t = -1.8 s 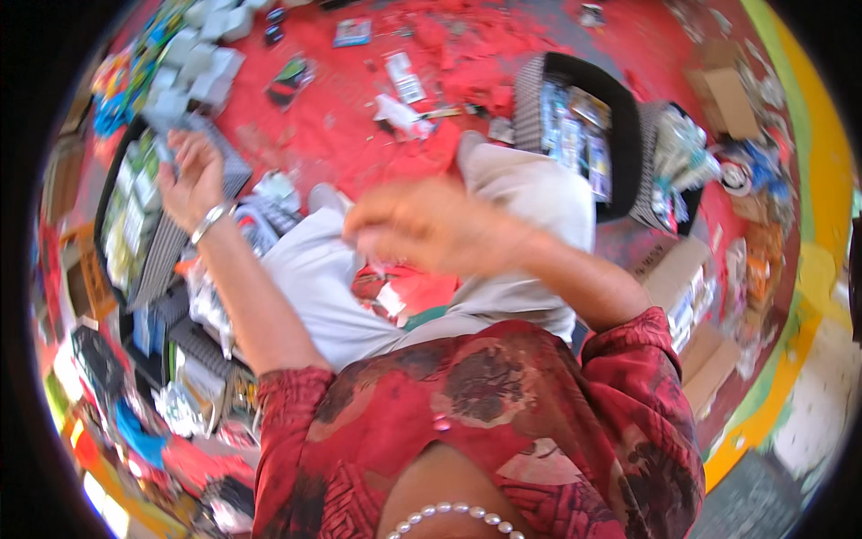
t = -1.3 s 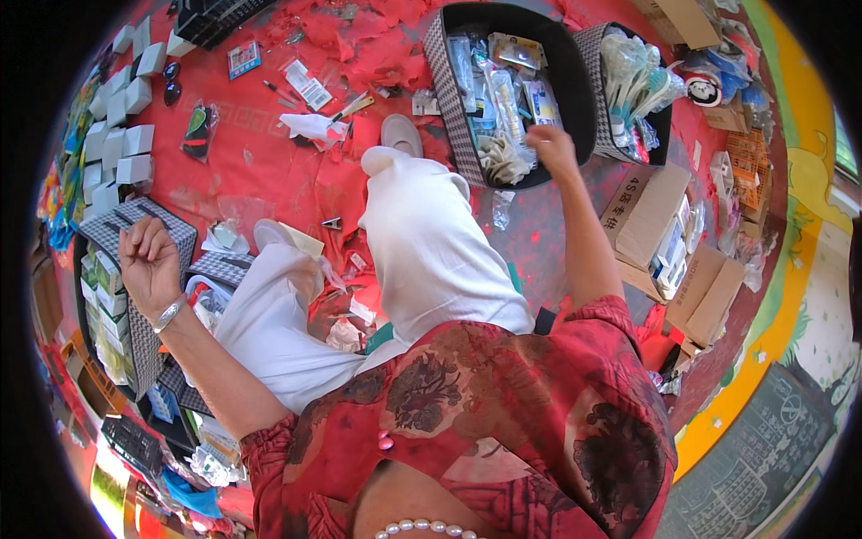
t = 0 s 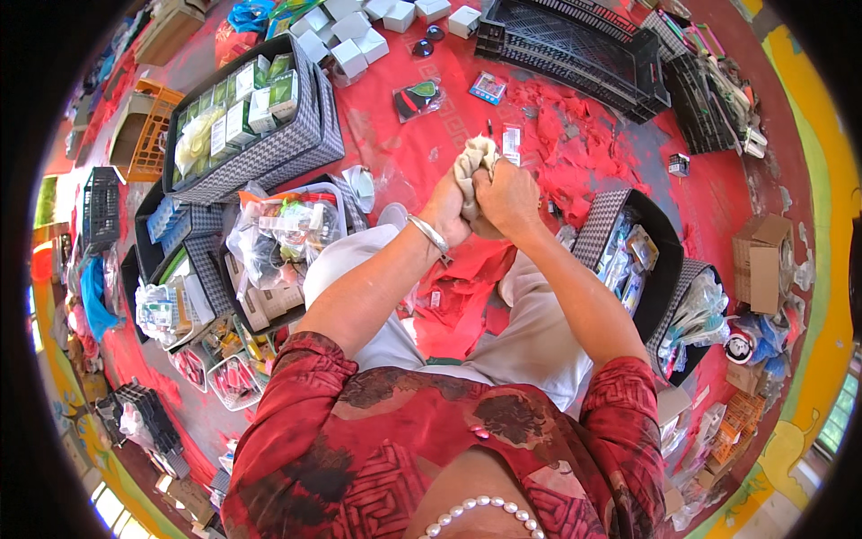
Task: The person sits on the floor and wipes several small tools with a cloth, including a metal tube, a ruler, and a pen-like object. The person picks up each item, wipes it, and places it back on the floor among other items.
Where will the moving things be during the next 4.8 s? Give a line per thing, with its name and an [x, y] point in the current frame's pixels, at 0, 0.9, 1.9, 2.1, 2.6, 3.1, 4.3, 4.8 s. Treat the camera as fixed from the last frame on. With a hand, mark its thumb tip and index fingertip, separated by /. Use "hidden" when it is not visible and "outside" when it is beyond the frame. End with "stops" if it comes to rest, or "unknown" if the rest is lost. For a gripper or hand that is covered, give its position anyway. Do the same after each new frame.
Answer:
beige wiping cloth: [471, 172] [581, 164] [475, 250] [472, 278] [556, 261] [550, 248] [571, 207] [541, 166]
white sheet of tissue paper: [496, 186] [496, 186] [470, 199] [454, 227] stops
black and red item in clear bag with leaf label: [418, 100] [418, 100] [418, 100] [418, 100] [418, 100] [418, 100] [469, 123] [486, 157]
left hand: [476, 155]/[494, 159] [378, 133]/[381, 132] [437, 184]/[436, 180] [428, 185]/[427, 180] [406, 142]/[403, 113] [416, 151]/[406, 121] [470, 132]/[437, 132] [473, 132]/[491, 141]
right hand: [479, 171]/[493, 175] [602, 142]/[603, 136] [472, 224]/[464, 216] [475, 235]/[456, 209] [558, 200]/[557, 209] [555, 187]/[553, 191] [611, 169]/[598, 173] [536, 162]/[568, 135]

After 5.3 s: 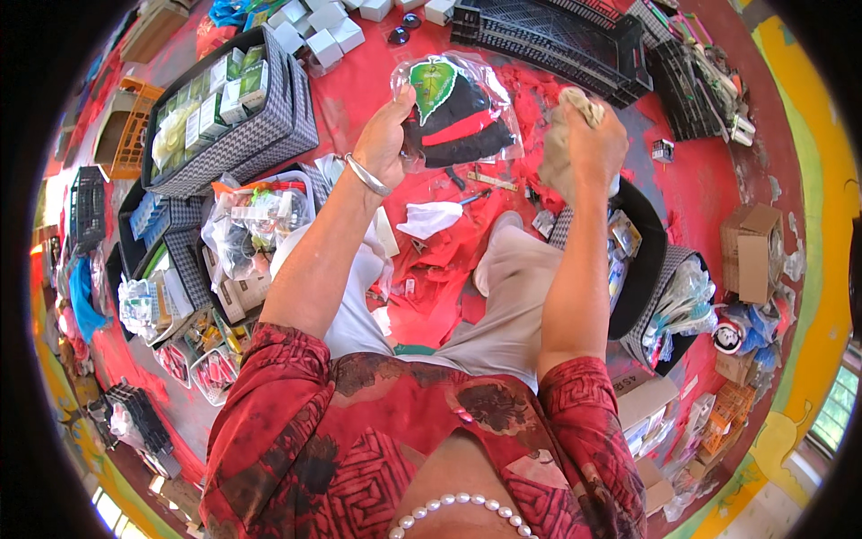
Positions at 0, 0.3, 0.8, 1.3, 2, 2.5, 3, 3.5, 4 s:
beige wiping cloth: [566, 146] [482, 194] [549, 163] [554, 127] [515, 196] [476, 178] [545, 124] [539, 175] [512, 168]
black and red item in clear bag with leaf label: [458, 112] [442, 90] [401, 80] [417, 92] [421, 94] [455, 73] [451, 79] [465, 111] [553, 88]
left hand: [409, 88]/[431, 94] [389, 76]/[413, 73] [381, 77]/[430, 71] [398, 85]/[419, 76] [357, 69]/[413, 58] [413, 98]/[440, 85] [442, 109]/[441, 90] [423, 118]/[431, 101] [335, 57]/[365, 54]
right hand: [571, 101]/[580, 102] [518, 109]/[499, 133] [454, 135]/[447, 96] [587, 101]/[593, 95] [530, 121]/[508, 151] [491, 112]/[481, 115] [572, 92]/[574, 90] [552, 135]/[535, 128] [539, 102]/[521, 107]

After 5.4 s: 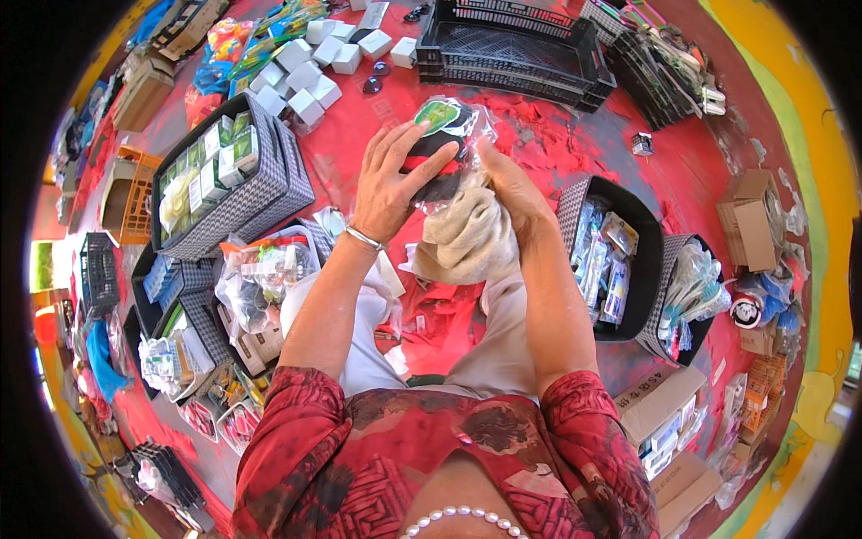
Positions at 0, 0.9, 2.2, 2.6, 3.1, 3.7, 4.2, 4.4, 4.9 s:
beige wiping cloth: [467, 236] [635, 290] [689, 310] [532, 142] [324, 166] [344, 176] [354, 184] [358, 190] [366, 191]
white sheet of tissue paper: [429, 254] [429, 254] [429, 254] [429, 254] [429, 254] [438, 339] [430, 309] stops
black and red item in clear bag with leaf label: [444, 148] [679, 266] hidden hidden hidden hidden hidden hidden hidden
left hand: [416, 177]/[453, 147] [397, 178]/[402, 168] [383, 171]/[388, 170] [415, 150]/[398, 123] [310, 142]/[307, 137] [323, 153]/[321, 149] [336, 162]/[334, 157] [341, 165]/[340, 162] [352, 170]/[348, 167]
right hand: [480, 137]/[453, 155] [678, 273]/[665, 273] [720, 291]/[702, 288] [547, 72]/[538, 79] [427, 209]/[429, 209] [454, 264]/[451, 267] [458, 236]/[458, 235] [461, 249]/[459, 244] [462, 204]/[463, 206]

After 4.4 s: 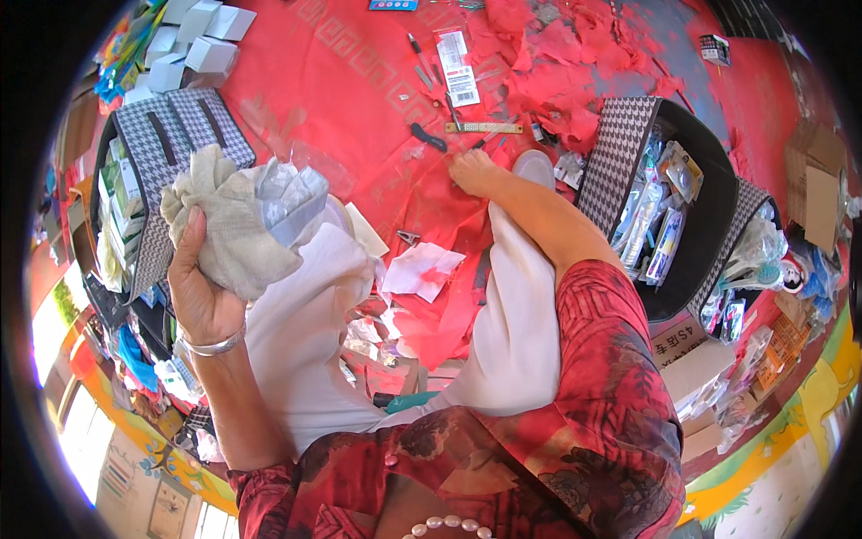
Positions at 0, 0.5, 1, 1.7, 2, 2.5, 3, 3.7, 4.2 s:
beige wiping cloth: [240, 222] [251, 220] [229, 222] [212, 236] [212, 240] [240, 228] [261, 215] stops
short ruler with yellow and black sides: [483, 128] [483, 128] [455, 147] [484, 147] stops
red pen with black tip: [420, 57] [420, 57] [420, 57] [353, 171] [385, 191] [474, 121] hidden hidden [583, 93]
black and silver pen: [451, 110] hidden hidden hidden hidden hidden hidden hidden [598, 78]
left hand: [191, 215]/[202, 187] [207, 214]/[216, 186] [180, 224]/[191, 193] [158, 239]/[172, 207] [155, 247]/[169, 217] [179, 226]/[195, 193] [205, 205]/[221, 176] stops
right hand: [459, 178]/[456, 171] [453, 117]/[456, 118] [469, 149]/[470, 149] [367, 187]/[366, 185] [402, 190]/[401, 185] [477, 132]/[483, 131] [466, 165]/[470, 161] [452, 148]/[453, 146] [566, 97]/[568, 105]

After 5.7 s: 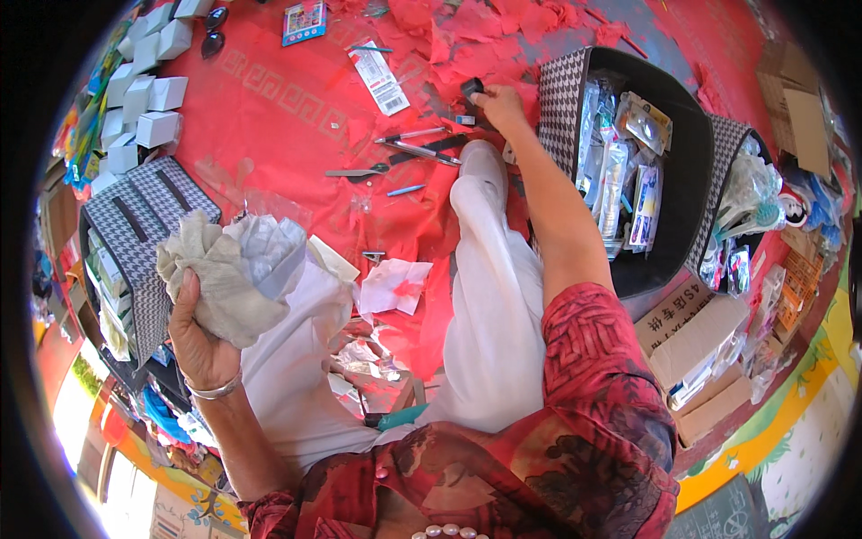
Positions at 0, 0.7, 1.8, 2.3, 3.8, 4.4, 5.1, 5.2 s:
beige wiping cloth: [226, 275] [306, 315] [294, 137] [336, 125] [290, 212] [308, 254] [288, 265] [289, 265]
short black tube piece: [473, 90] [239, 182] [216, 256] [220, 249] [228, 253] [241, 252] [217, 249] [220, 249]
left hand: [184, 277]/[193, 247] [266, 261]/[246, 218] [249, 244]/[249, 228] [234, 239]/[244, 217] [224, 247]/[239, 223] [259, 241]/[265, 229] [211, 237]/[236, 213] [224, 236]/[249, 213]
right hand: [471, 100]/[476, 93] [305, 169]/[304, 147] [304, 119]/[300, 88] [335, 101]/[334, 72] [281, 209]/[281, 194] [271, 222]/[270, 214] [254, 255]/[244, 199] [253, 263]/[234, 212]

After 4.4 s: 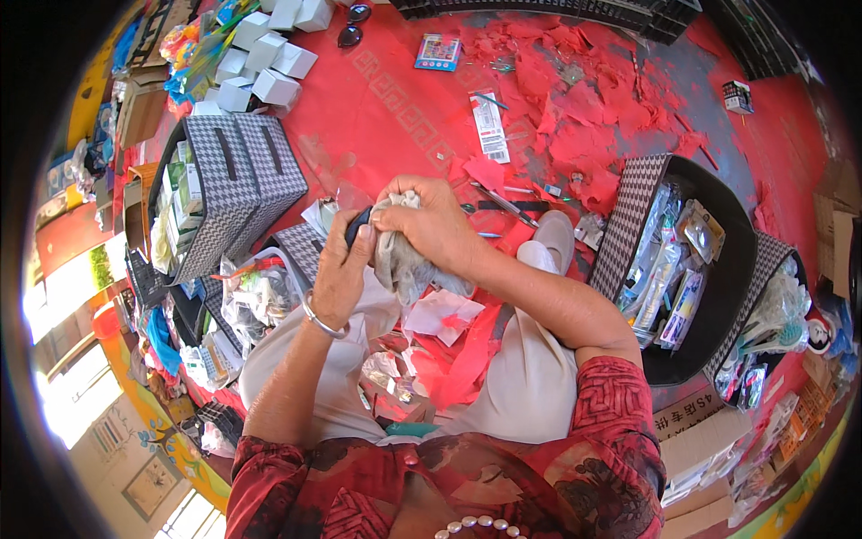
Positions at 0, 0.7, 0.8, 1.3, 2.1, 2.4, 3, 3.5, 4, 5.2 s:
beige wiping cloth: [404, 253] [385, 255] [387, 255] [391, 245] [363, 241] [355, 233] [348, 236] [339, 238] [341, 239] [323, 233]
short black tube piece: [358, 226] [344, 210] [354, 211] [372, 197] [701, 222] hidden hidden hidden hidden hidden
black and silver pen: [505, 205] [505, 205] [505, 205] [505, 205] [505, 205] [505, 205] [505, 205] [483, 203] [494, 198] [462, 216]
left hand: [367, 226]/[371, 219] [321, 204]/[351, 195] [333, 209]/[361, 200] [400, 260]/[385, 210] [350, 244]/[342, 201] [336, 235]/[330, 205] [332, 233]/[322, 206] [321, 234]/[315, 208] [317, 231]/[317, 207] [297, 227]/[299, 205]
right hand: [384, 215]/[383, 208] [360, 235]/[366, 186] [357, 241]/[355, 193] [367, 210]/[378, 195] [712, 222]/[695, 217] [712, 215]/[704, 204] [501, 185]/[507, 178] [496, 217]/[497, 211] [509, 205]/[512, 200] [477, 232]/[479, 227]

